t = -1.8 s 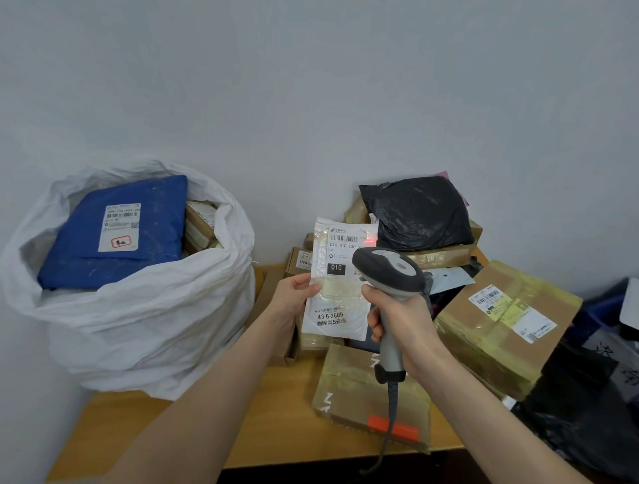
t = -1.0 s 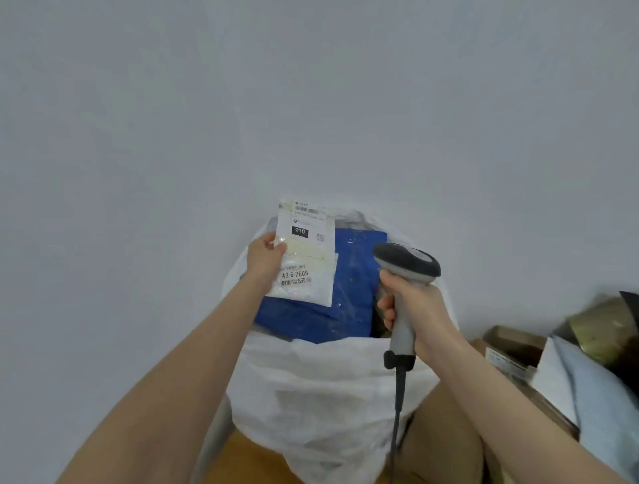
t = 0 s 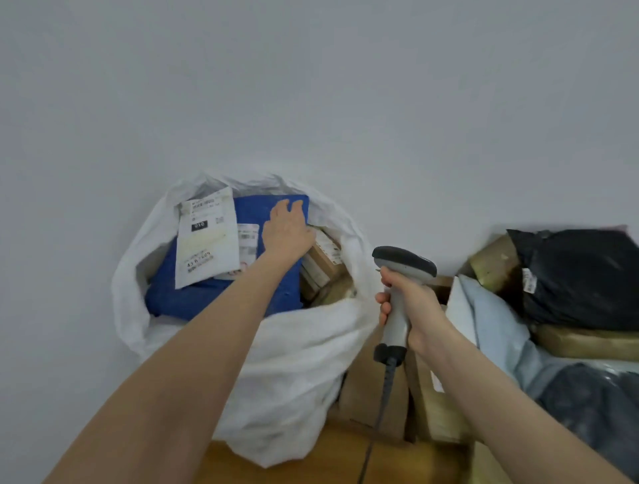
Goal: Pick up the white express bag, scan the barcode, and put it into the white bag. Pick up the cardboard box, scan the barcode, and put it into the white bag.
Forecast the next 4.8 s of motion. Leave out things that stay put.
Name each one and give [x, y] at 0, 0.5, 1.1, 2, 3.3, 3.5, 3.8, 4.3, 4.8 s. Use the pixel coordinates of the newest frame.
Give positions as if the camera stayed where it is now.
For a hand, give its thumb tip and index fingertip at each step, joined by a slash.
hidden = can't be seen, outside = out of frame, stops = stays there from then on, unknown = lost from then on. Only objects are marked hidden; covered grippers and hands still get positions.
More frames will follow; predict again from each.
handheld barcode scanner: [402, 285] outside outside outside outside outside outside outside outside
plain cardboard box with yellow tape: outside outside outside outside outside outside outside [625, 450] [582, 438]
left hand: [308, 227]/[295, 198] [541, 383]/[514, 343] outside/[624, 423] outside/[607, 348] [553, 389]/[529, 370] [553, 390]/[527, 370] [542, 386]/[523, 368] [483, 373]/[470, 361] [462, 375]/[447, 360]
right hand: [376, 269]/[378, 279] [637, 440]/[638, 455] outside outside outside outside outside outside outside

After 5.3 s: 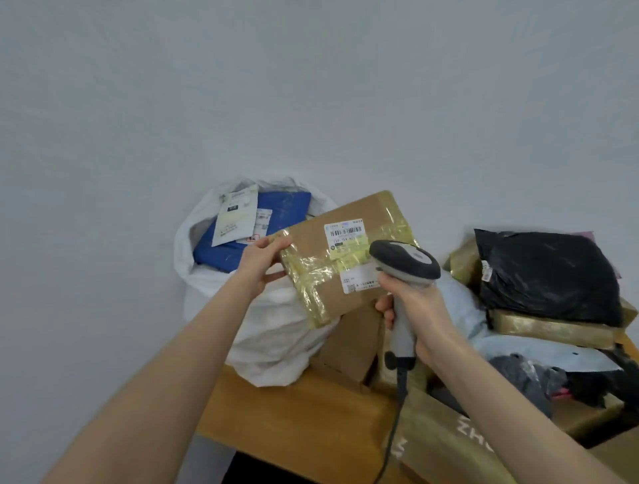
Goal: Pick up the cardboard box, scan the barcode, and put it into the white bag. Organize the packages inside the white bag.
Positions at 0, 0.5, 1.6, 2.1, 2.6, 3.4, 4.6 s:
handheld barcode scanner: [404, 284] [347, 240] [297, 191] [306, 199] [328, 189] [317, 200] [299, 150]
plain cardboard box with yellow tape: [344, 256] [256, 213] [241, 216] [254, 216] [216, 209] stops
large white woven sack: [262, 304] [262, 304] [245, 279] [247, 286] [260, 294] [263, 309] [243, 263]
left hand: [292, 240]/[288, 240] [228, 200]/[225, 198] [243, 241]/[220, 200] [240, 234]/[234, 238] [195, 231]/[164, 231] [209, 222]/[206, 223] [172, 153]/[172, 146]
right hand: [376, 277]/[377, 286] [327, 231]/[341, 237] [278, 198]/[284, 194] [287, 204]/[294, 198] [309, 188]/[318, 190] [306, 217]/[313, 215] [290, 169]/[297, 165]

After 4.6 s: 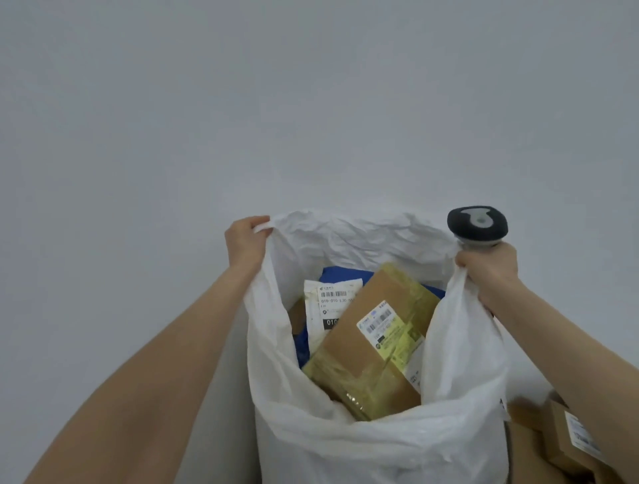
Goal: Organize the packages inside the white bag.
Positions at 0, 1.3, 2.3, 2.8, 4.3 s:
handheld barcode scanner: [478, 232] [478, 207] [502, 226] [514, 215] [477, 269]
plain cardboard box with yellow tape: [377, 342] [377, 342] [377, 342] [389, 363] [327, 305]
large white woven sack: [374, 404] [369, 388] [376, 415] [379, 426] [379, 426]
left hand: [269, 228]/[267, 217] [260, 209]/[261, 218] [291, 219]/[289, 187] [399, 353]/[367, 318] [332, 279]/[314, 264]
right hand: [463, 260]/[468, 252] [451, 234]/[455, 225] [472, 244]/[481, 239] [469, 205]/[482, 211] [442, 263]/[450, 259]

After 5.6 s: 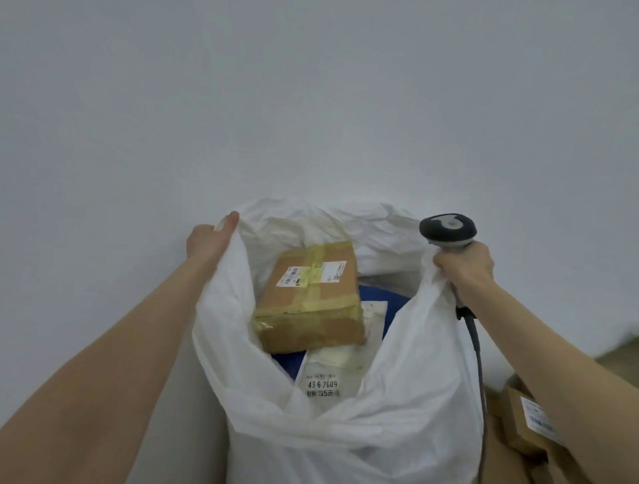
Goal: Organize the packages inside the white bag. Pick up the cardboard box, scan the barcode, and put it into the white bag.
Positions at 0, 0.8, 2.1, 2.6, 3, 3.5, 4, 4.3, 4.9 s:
handheld barcode scanner: [450, 239] [449, 186] [486, 227] [511, 254] [583, 327] outside outside outside outside
plain cardboard box with yellow tape: [310, 295] [310, 295] [271, 312] [283, 310] stops
large white woven sack: [344, 389] [329, 350] [341, 381] [333, 389] [342, 390] stops
left hand: [234, 215]/[222, 246] [197, 178]/[199, 199] [296, 316]/[300, 286] [356, 289]/[343, 272] [410, 290]/[393, 276] outside outside outside outside
right hand: [443, 261]/[446, 257] [440, 210]/[441, 203] [489, 254]/[487, 246] [512, 281]/[513, 275] [548, 321]/[553, 321] outside outside outside outside

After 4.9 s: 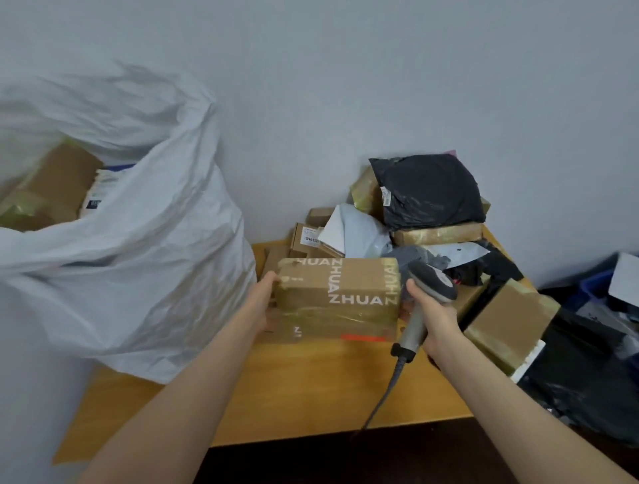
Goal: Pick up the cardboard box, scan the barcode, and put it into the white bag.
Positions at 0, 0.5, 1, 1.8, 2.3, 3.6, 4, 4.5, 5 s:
handheld barcode scanner: [424, 299] [412, 305] [407, 293] [384, 295] [362, 308] [218, 116] [218, 122] [233, 121] [254, 143]
cardboard box printed ZHUAN: [337, 297] [329, 284] [323, 285] [316, 282] [316, 291] [53, 140] [118, 138] [136, 152] [135, 148]
left hand: [281, 280]/[287, 286] [269, 267]/[278, 265] [273, 276]/[280, 257] [281, 286]/[267, 259] [284, 298]/[272, 268] [11, 122]/[8, 142] [137, 139]/[113, 115] [126, 158]/[141, 151] [135, 115]/[130, 99]
right hand: [407, 280]/[416, 284] [382, 295]/[395, 298] [385, 281]/[392, 282] [358, 292]/[364, 300] [335, 308]/[339, 319] [187, 96]/[206, 113] [186, 108]/[204, 121] [204, 108]/[218, 120] [230, 130]/[242, 142]

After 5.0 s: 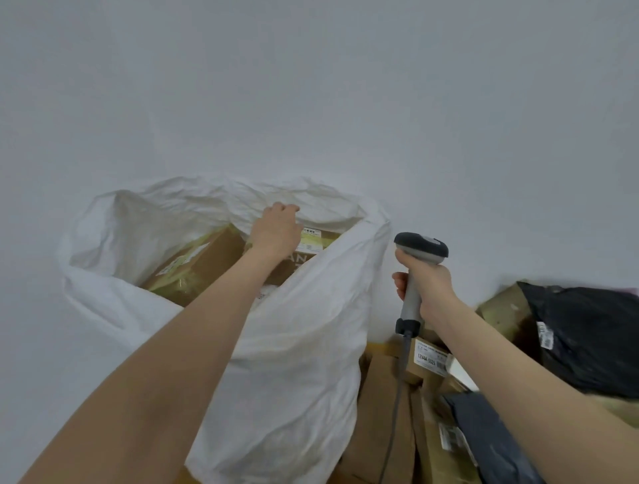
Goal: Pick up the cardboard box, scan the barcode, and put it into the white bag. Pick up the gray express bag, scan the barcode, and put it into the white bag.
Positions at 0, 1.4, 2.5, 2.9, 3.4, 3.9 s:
handheld barcode scanner: [418, 266] outside [634, 463] outside outside outside
gray express bag: [491, 439] [569, 367] [490, 362] [479, 368] [479, 369] [486, 365]
left hand: [298, 219]/[295, 203] [544, 364]/[555, 363] [464, 369]/[463, 358] [457, 377]/[451, 368] [459, 377]/[452, 368] [467, 375]/[457, 364]
right hand: [395, 250]/[402, 262] [625, 353]/[601, 365] [580, 447]/[600, 478] [567, 473]/outside [580, 481]/outside [601, 481]/outside

